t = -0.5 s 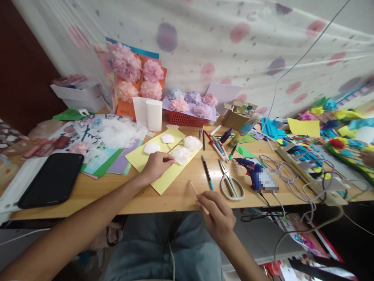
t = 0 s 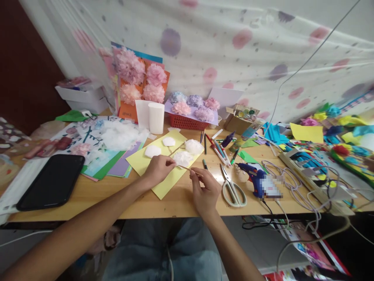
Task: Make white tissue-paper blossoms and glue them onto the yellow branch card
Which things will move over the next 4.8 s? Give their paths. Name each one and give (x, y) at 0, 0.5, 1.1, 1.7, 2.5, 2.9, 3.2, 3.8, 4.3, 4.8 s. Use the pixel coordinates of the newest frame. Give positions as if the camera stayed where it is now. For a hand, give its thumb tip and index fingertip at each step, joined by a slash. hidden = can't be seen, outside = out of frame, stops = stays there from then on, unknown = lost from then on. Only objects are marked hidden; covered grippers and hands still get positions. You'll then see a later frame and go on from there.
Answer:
thin wooden craft stick: (186, 169) (184, 168) (183, 167) (183, 165) (183, 164) (192, 170) (188, 179) (189, 184) (191, 188) (191, 188)
small white cotton tuft: hidden hidden hidden hidden hidden hidden hidden (110, 138) (160, 145) (186, 164)
left hand: (175, 165)/(177, 166) (175, 164)/(177, 166) (173, 165)/(175, 166) (170, 164)/(173, 166) (169, 166)/(173, 167) (167, 161)/(169, 164) (115, 132)/(115, 138) (107, 143)/(110, 143) (160, 146)/(157, 145) (188, 170)/(188, 162)
right hand: (194, 172)/(190, 172) (192, 171)/(188, 171) (191, 170)/(188, 170) (191, 164)/(188, 165) (193, 162)/(190, 165) (199, 175)/(196, 173) (195, 192)/(189, 184) (196, 194)/(188, 185) (195, 177)/(191, 172) (190, 163)/(189, 165)

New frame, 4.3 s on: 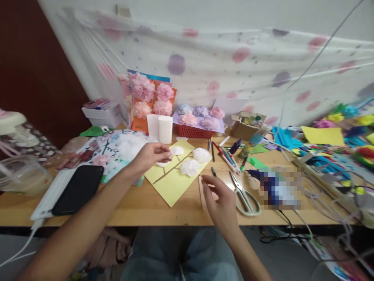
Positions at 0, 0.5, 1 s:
small white cotton tuft: (171, 154) (196, 172) (196, 177)
left hand: (171, 155)/(168, 154) (198, 177)/(198, 170) (200, 176)/(196, 177)
right hand: (205, 184)/(201, 179) (200, 170)/(199, 172) (199, 174)/(198, 173)

